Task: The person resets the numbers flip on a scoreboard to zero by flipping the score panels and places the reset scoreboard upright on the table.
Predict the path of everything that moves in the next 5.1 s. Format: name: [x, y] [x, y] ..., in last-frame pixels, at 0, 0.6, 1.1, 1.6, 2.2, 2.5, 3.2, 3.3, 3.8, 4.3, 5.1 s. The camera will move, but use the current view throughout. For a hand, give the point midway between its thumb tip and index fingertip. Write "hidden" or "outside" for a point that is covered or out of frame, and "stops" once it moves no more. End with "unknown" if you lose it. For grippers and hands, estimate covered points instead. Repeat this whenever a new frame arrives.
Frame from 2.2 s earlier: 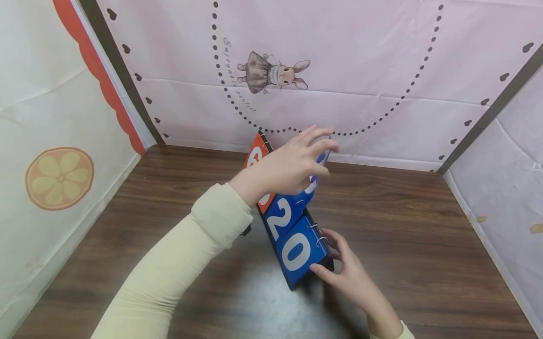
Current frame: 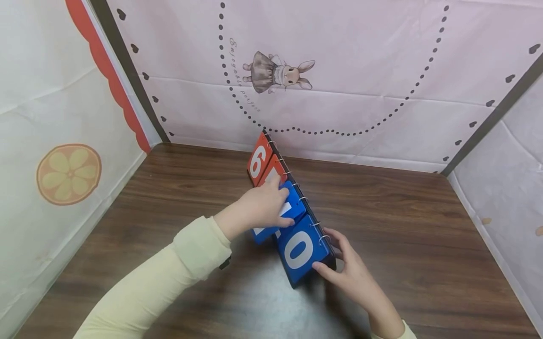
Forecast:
left hand: [280, 207] [282, 211] [297, 178] [300, 182] [295, 176] [291, 174] [293, 168] [290, 167] [274, 179] [270, 173] [271, 192]
right hand: [307, 243] [307, 244] [306, 244] [308, 241] [304, 213] [306, 209] [341, 189] [337, 190] [313, 211] [316, 213] [318, 221]

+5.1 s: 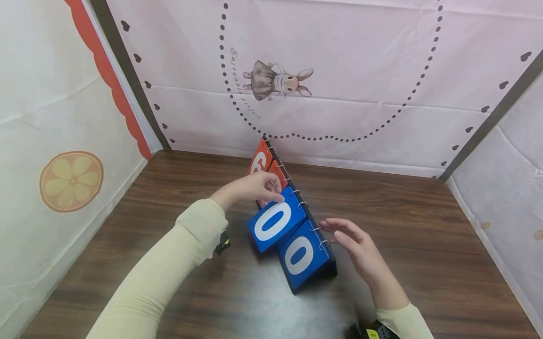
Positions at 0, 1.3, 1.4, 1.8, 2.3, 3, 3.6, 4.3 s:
left hand: [271, 197] [272, 202] [272, 203] [278, 175] [283, 174] [282, 174] [286, 157] [278, 139]
right hand: [318, 225] [306, 245] stops

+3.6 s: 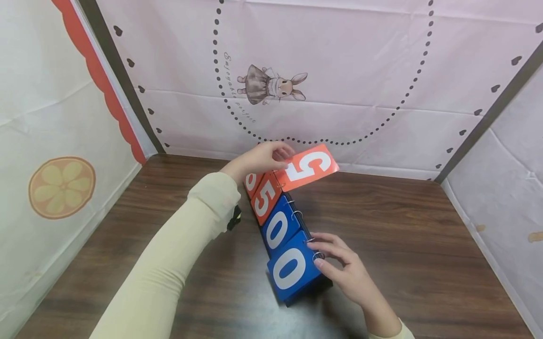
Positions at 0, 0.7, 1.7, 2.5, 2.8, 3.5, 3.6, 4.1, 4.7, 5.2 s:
left hand: [280, 161] [272, 143] [225, 149] [216, 185] [223, 196] [243, 202] [244, 202] [245, 200] [242, 203] [271, 161]

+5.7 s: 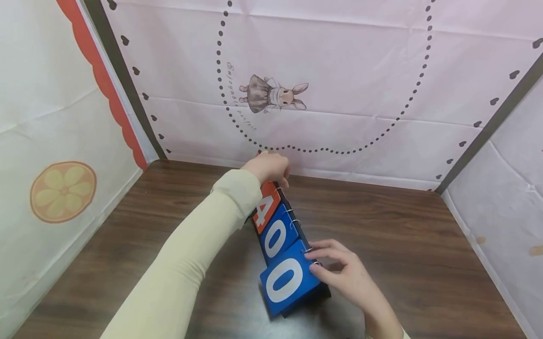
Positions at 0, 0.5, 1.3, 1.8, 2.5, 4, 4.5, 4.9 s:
left hand: [276, 185] [276, 181] [276, 177] [276, 157] [252, 147] [224, 168] [226, 197] [241, 205]
right hand: [296, 258] [294, 255] [293, 241] stops

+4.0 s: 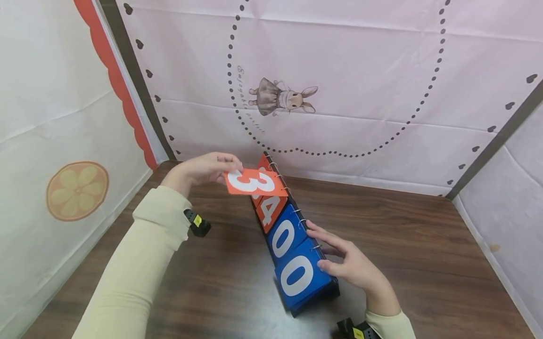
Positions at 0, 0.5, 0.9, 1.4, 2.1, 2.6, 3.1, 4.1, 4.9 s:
left hand: [233, 169] [234, 199] [249, 206] [252, 206] [255, 196] [268, 186] [269, 187] [271, 185] [277, 173]

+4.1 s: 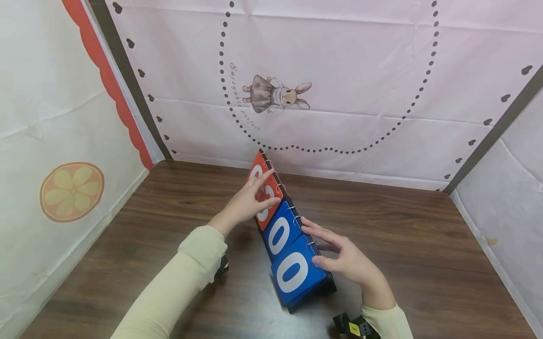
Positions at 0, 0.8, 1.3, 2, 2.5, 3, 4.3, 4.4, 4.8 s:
left hand: [266, 183] [273, 170] [277, 184] [282, 179] [280, 169] [284, 167] [269, 135] [266, 136] [277, 138]

